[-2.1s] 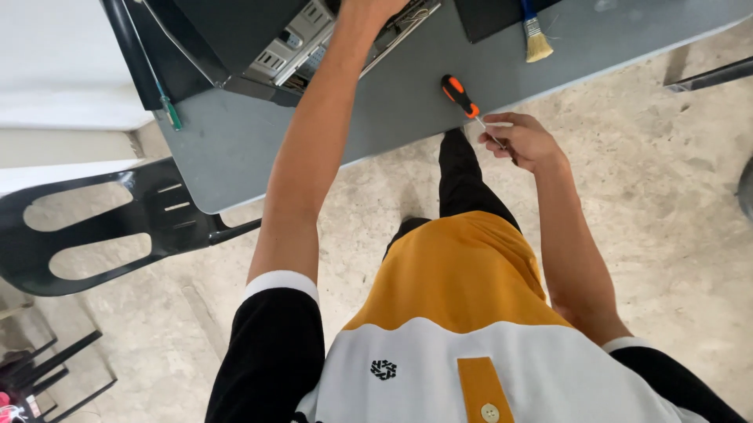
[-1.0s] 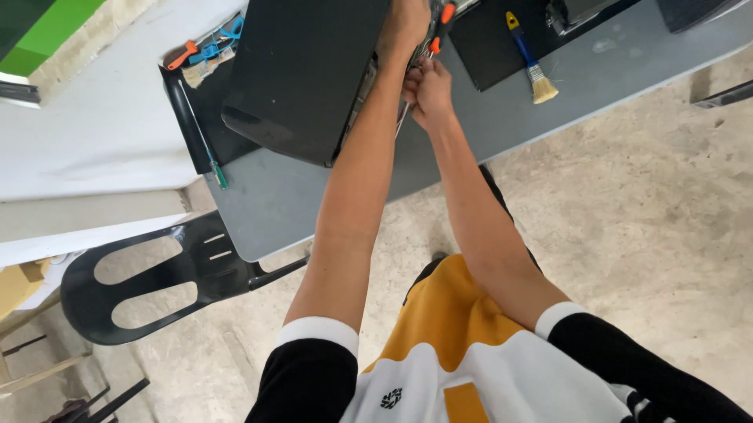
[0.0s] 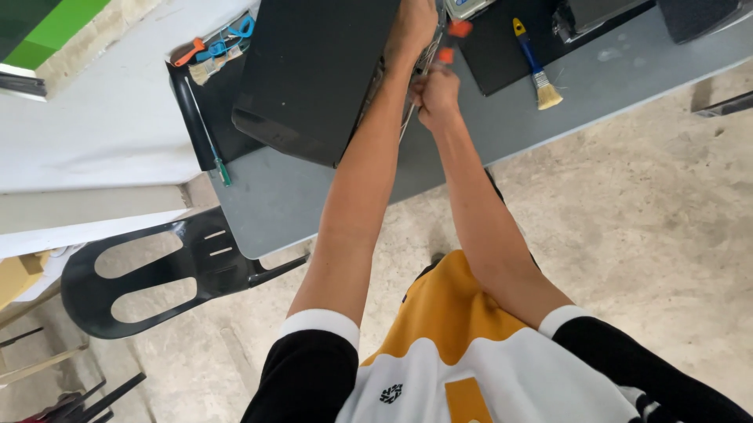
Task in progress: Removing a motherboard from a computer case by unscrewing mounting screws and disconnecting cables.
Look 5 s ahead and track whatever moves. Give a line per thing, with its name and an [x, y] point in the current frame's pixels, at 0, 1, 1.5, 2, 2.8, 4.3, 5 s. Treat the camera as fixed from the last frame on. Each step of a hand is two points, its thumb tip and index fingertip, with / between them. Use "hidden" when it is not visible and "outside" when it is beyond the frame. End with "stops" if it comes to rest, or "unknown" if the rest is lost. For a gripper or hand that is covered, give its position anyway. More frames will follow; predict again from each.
orange and black screwdriver: [448, 49] [486, 72] hidden hidden [432, 104] [472, 98] [425, 143]
black computer case: [324, 73] [315, 79] [338, 100] [340, 118] [343, 158] [358, 138] [344, 161]
left hand: outside [426, 25]/outside [423, 107]/[407, 90] [296, 219]/[298, 219] [269, 136]/[282, 132] [239, 220]/[239, 188] [309, 214]/[313, 202]
right hand: [431, 76]/[433, 60] [479, 97]/[471, 105] [493, 24]/[488, 79] unknown

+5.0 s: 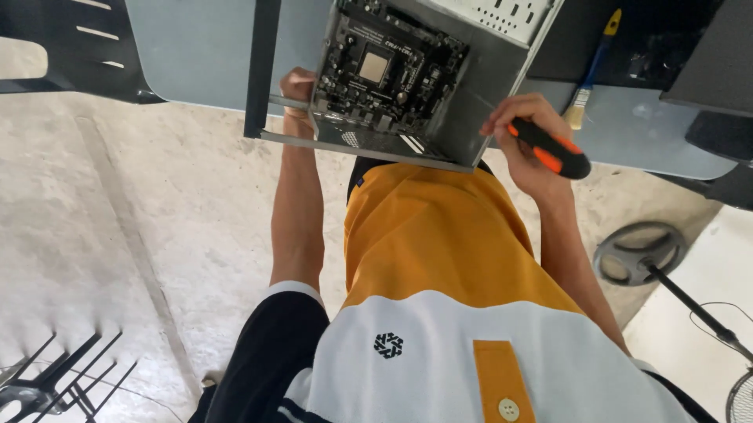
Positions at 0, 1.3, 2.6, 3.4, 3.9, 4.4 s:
orange and black screwdriver: [541, 143] [366, 160] [335, 133] [332, 144] [349, 138] [348, 134]
black computer case: [406, 59] [399, 69] [390, 62] [393, 58] [399, 55] [400, 52]
left hand: [309, 77]/[319, 62] [342, 127]/[390, 117] [305, 131]/[352, 104] [311, 128]/[360, 113] [318, 124]/[357, 128] [319, 122]/[370, 96]
right hand: [501, 122]/[499, 121] [350, 166]/[349, 165] [328, 148]/[326, 132] [322, 155]/[333, 140] [385, 137]/[359, 161] [358, 137]/[360, 133]

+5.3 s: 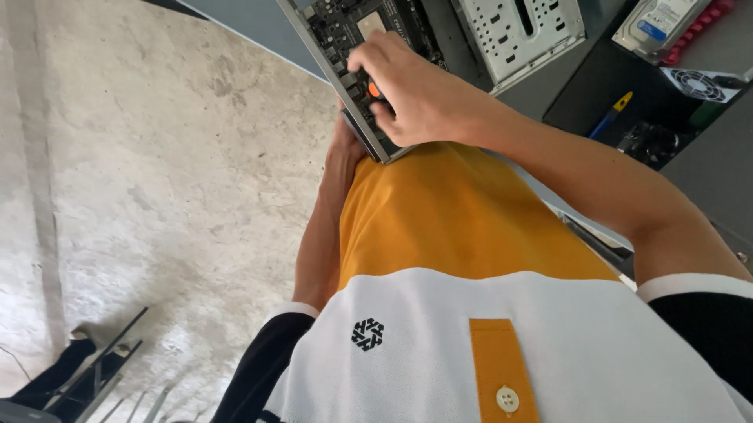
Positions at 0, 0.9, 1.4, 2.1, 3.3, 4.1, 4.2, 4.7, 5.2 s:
orange and black screwdriver: [374, 88] [401, 69] [441, 63] [439, 65] [450, 58] [445, 61] [437, 62] [451, 53] [503, 23]
black computer case: [435, 47] [438, 47] [459, 51] [465, 43] [467, 34] [467, 29] [470, 29] [467, 23] outside
left hand: [340, 83]/[380, 78] [333, 95]/[370, 82] [345, 101]/[371, 85] [356, 105]/[372, 97] [363, 99]/[375, 95] [365, 96]/[374, 93] [366, 95]/[375, 92] [368, 91]/[375, 90] [372, 84]/[378, 86]
right hand: [385, 100]/[357, 78] [395, 67]/[404, 56] [446, 49]/[450, 52] [451, 75]/[435, 53] [458, 63]/[456, 62] [448, 67]/[449, 66] [455, 67]/[449, 75] [468, 62]/[448, 43] [497, 40]/[495, 3]

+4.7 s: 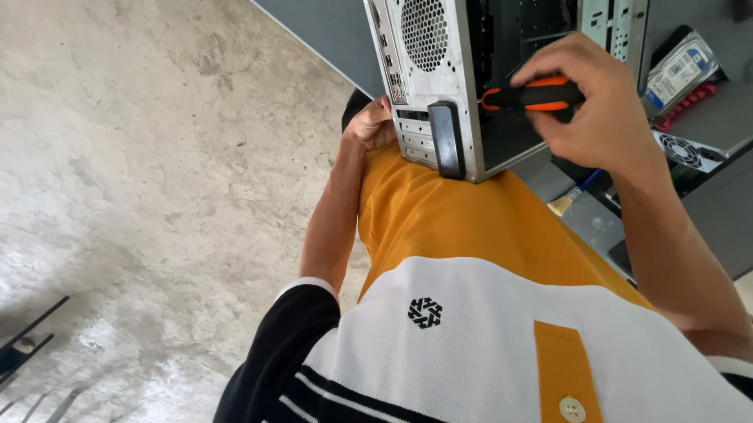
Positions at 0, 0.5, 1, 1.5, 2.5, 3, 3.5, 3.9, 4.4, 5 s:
orange and black screwdriver: [524, 96] [574, 80] [585, 79] [608, 88] [652, 96] hidden hidden hidden hidden hidden
black computer case: [500, 61] [523, 45] [527, 35] [534, 33] [473, 32] [487, 56] [479, 73] stops
black motherboard: [480, 49] [480, 49] [480, 49] [480, 49] [480, 49] [480, 49] [491, 102] [461, 102] [456, 91] [461, 92]
left hand: [404, 107]/[411, 108] [415, 102]/[419, 105] [403, 94]/[432, 92] [408, 93]/[442, 90] [397, 122]/[406, 119] [427, 147]/[420, 157] [434, 64]/[402, 84] [417, 85]/[403, 78] [411, 79]/[401, 68] [415, 73]/[405, 67]
right hand: [536, 107]/[525, 88] [563, 93]/[573, 62] [562, 88]/[578, 71] [597, 87]/[603, 77] [696, 95]/[675, 98] unknown

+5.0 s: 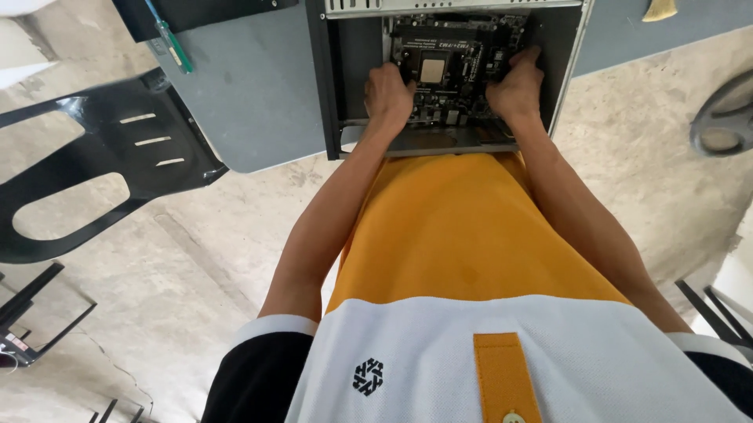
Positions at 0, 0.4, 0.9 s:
black computer case: [447, 45] [447, 45] [458, 30]
left hand: [411, 83]/[401, 87] [408, 93]/[401, 101] [434, 80]/[407, 90]
right hand: [490, 82]/[514, 63] [500, 80]/[506, 68] [601, 18]/[607, 15]

